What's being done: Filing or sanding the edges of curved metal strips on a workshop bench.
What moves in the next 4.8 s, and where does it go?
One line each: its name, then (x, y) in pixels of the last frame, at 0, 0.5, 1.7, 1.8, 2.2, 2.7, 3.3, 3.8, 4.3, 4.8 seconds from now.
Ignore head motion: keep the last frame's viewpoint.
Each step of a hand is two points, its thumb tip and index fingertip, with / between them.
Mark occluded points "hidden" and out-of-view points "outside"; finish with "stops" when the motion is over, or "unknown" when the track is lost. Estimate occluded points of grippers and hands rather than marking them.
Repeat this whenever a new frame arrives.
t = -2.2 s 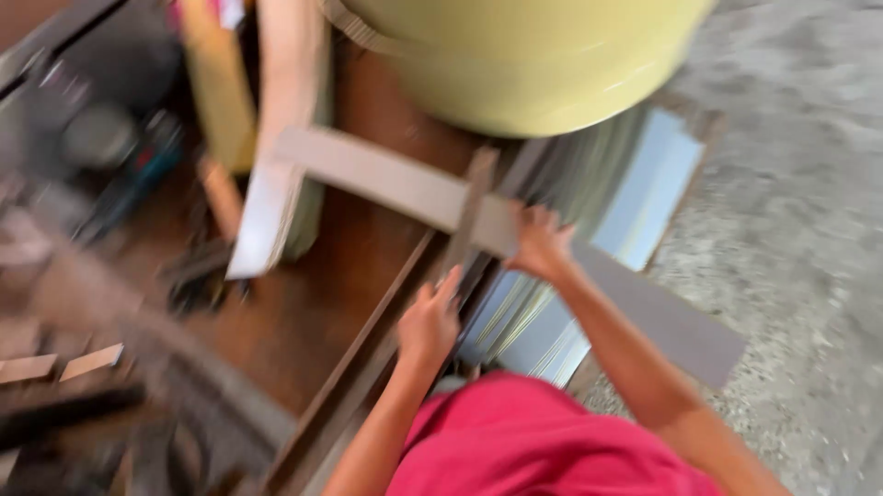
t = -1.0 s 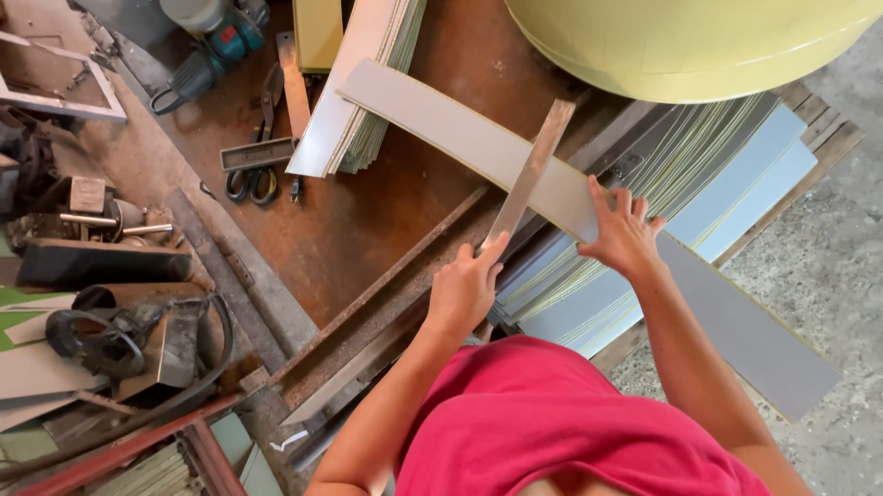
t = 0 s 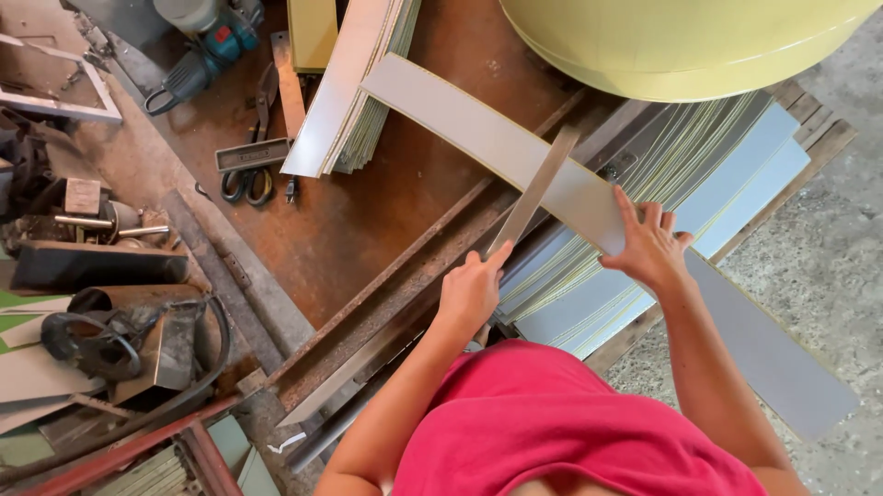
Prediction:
flat metal bar tool with black handle: (528, 204) (524, 213) (535, 210) (547, 197) (540, 217) (543, 205) (521, 203) (450, 185) stops
curved grey metal strip with yellow edges: (614, 225) (599, 219) (668, 264) (671, 265) (681, 298) (689, 315) (732, 327) (655, 239) (510, 76) (357, 8)
left hand: (500, 272)/(509, 241) (503, 274)/(512, 242) (512, 263)/(524, 235) (519, 265)/(532, 236) (514, 269)/(528, 241) (515, 271)/(525, 241) (504, 269)/(510, 241) (510, 254)/(499, 225) (540, 251)/(538, 225) (347, 149)/(337, 137)
right hand: (601, 268)/(620, 187) (557, 229)/(580, 157) (609, 265)/(631, 186) (615, 272)/(638, 191) (626, 298)/(647, 220) (647, 330)/(667, 248) (705, 365)/(733, 285) (617, 263)/(651, 188) (448, 36)/outside (505, 168)/(505, 155)

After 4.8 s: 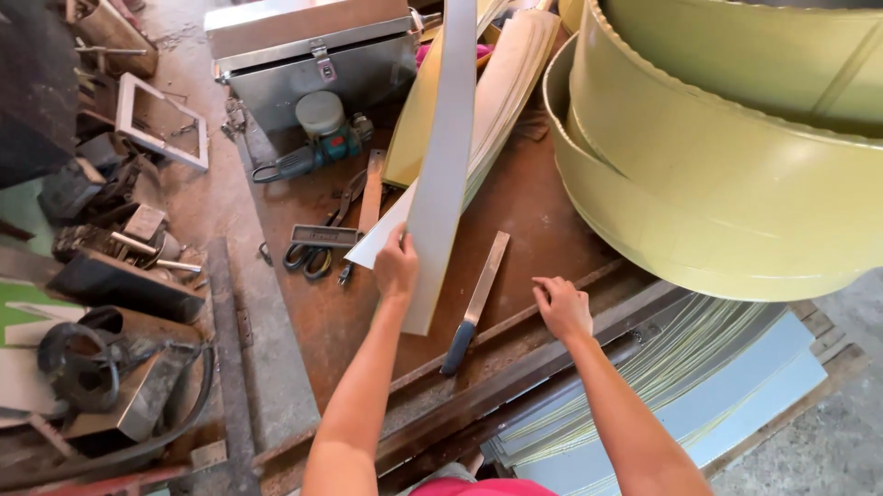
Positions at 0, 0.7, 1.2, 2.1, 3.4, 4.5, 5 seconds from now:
curved grey metal strip with yellow edges: (450, 131) (471, 113) (471, 116) (463, 141) stops
left hand: (407, 234)/(402, 222) (425, 233)/(389, 195) (440, 229)/(407, 180) (427, 192)/(397, 167) (574, 326)/(577, 283) (595, 333)/(600, 295) (594, 336)/(601, 299)
right hand: (535, 291)/(538, 280) (543, 273)/(539, 268) (545, 270)/(541, 264) (542, 268)/(537, 262) (630, 304)/(631, 288) (603, 382)/(594, 377) (653, 392)/(650, 400)

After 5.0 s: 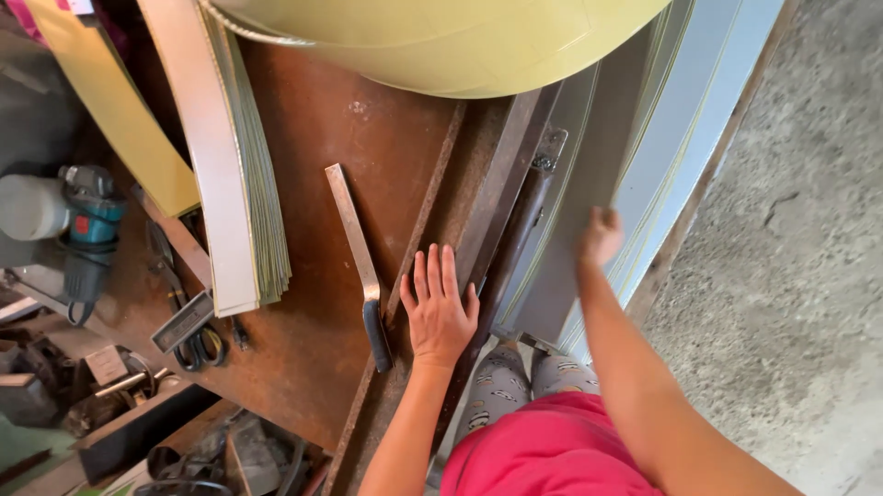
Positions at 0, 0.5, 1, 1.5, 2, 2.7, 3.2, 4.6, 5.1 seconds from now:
flat metal bar tool with black handle: (364, 263) (364, 263) (353, 247) (355, 230) (352, 235) (351, 241) (403, 273) (396, 286) (439, 288)
curved grey metal strip with yellow edges: (596, 172) (826, 284) (340, 171) (286, 139) (285, 135) (299, 148) (324, 168) (347, 165) (335, 178)
left hand: (469, 285)/(443, 247) (450, 312)/(427, 282) (364, 341)/(329, 326) (365, 305)/(339, 289) (357, 308)/(331, 295) (352, 320)/(336, 306) (398, 403)/(385, 375) (399, 444)/(388, 418) (420, 422)/(418, 392)
right hand: (599, 206)/(602, 212) outside (368, 203)/(385, 198) (488, 244)/(481, 225) (380, 286)/(368, 237) (423, 274)/(418, 237) (489, 304)/(486, 272) (529, 299)/(527, 260) (509, 323)/(506, 287)

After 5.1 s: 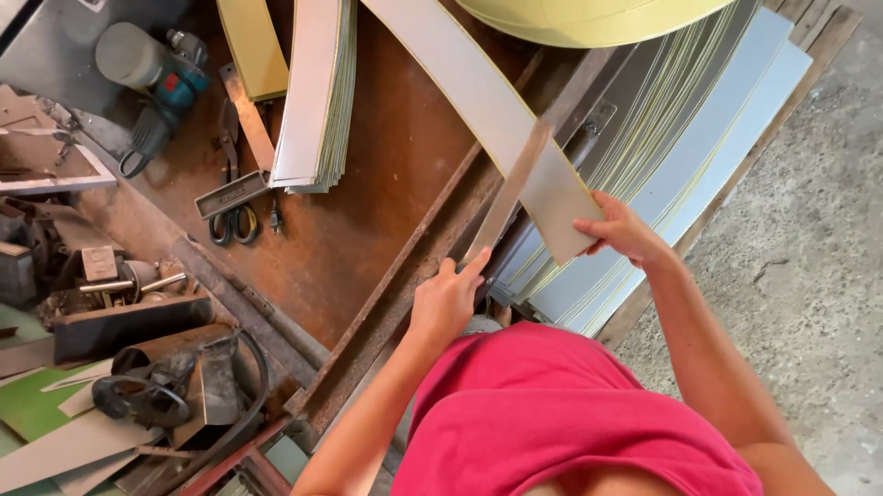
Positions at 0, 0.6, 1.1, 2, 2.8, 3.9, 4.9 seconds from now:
flat metal bar tool with black handle: (502, 207) (498, 196) (496, 176) (498, 160) (514, 182) (510, 187) (509, 150)
curved grey metal strip with yellow edges: (458, 69) (449, 75) (458, 79) (463, 90) (469, 88) (522, 139) (540, 153)
left hand: (479, 280)/(486, 250) (480, 267)/(484, 236) (481, 256)/(484, 226) (490, 243)/(491, 208) (503, 250)/(511, 218) (493, 251)/(502, 220) (491, 244)/(495, 207)
right hand: (574, 221)/(572, 201) (555, 212)/(553, 195) (588, 229)/(586, 205) (544, 217)/(577, 137) (547, 201)/(580, 115) (570, 231)/(604, 147) (548, 219)/(573, 139)

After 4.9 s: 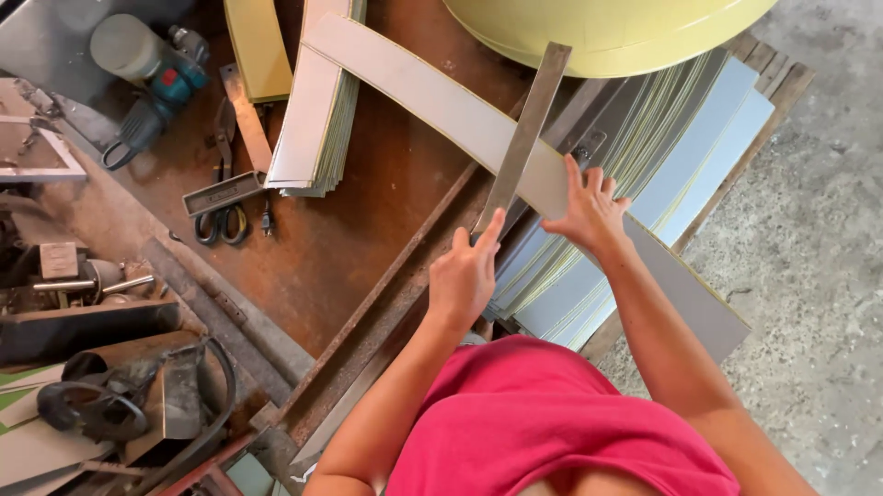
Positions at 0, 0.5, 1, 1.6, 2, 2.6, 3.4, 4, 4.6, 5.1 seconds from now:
flat metal bar tool with black handle: (516, 158) (507, 176) (505, 199) (512, 164) (509, 164) (503, 209) (509, 164) (476, 230) (485, 210) (487, 194)
curved grey metal strip with yellow edges: (538, 168) (540, 171) (551, 181) (575, 201) (580, 203) (580, 210) (605, 221) (616, 215) (652, 244) (657, 248)
left hand: (492, 249)/(499, 212) (487, 258)/(495, 226) (491, 262)/(496, 231) (491, 255)/(496, 220) (488, 254)/(491, 219) (487, 273)/(490, 243) (489, 249)/(496, 216) (453, 295)/(463, 263) (465, 292)/(469, 259) (470, 276)/(476, 246)
right hand: (544, 231)/(571, 157) (544, 232)/(572, 157) (532, 219)/(558, 146) (557, 245)/(585, 167) (558, 246)/(584, 168) (530, 226)/(558, 151) (563, 240)/(590, 161) (554, 222)/(574, 144) (587, 241)/(610, 160) (594, 250)/(620, 168)

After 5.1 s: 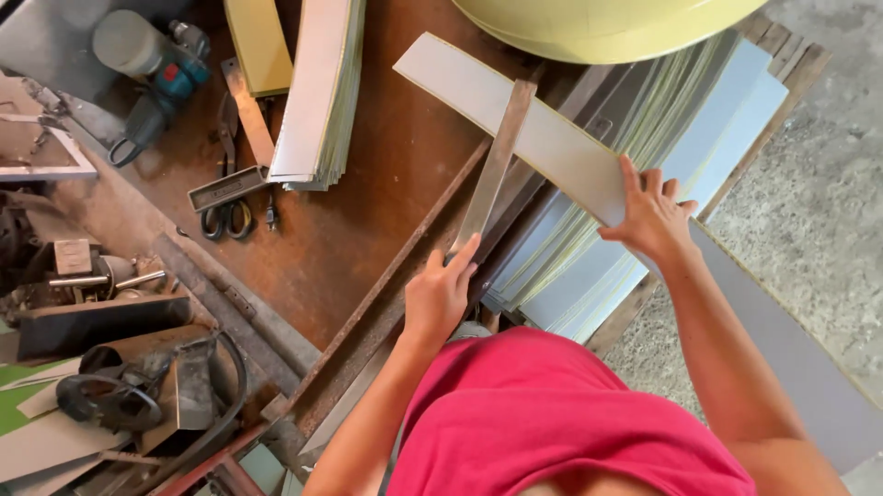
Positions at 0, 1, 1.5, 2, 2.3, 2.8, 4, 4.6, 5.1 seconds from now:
flat metal bar tool with black handle: (488, 186) (478, 168) (485, 170) (475, 175) (481, 169) (510, 174) (520, 187) (509, 147) (517, 175)
curved grey metal strip with yellow edges: (662, 237) (603, 196) (603, 196) (603, 196) (615, 198) (616, 222) (639, 250) (661, 246) (665, 254)
left hand: (472, 269)/(478, 239) (468, 234)/(477, 207) (471, 235)/(479, 208) (467, 233)/(473, 207) (471, 238)/(478, 211) (489, 231)/(499, 200) (489, 251)/(505, 220) (482, 236)/(495, 203) (494, 237)/(504, 206)

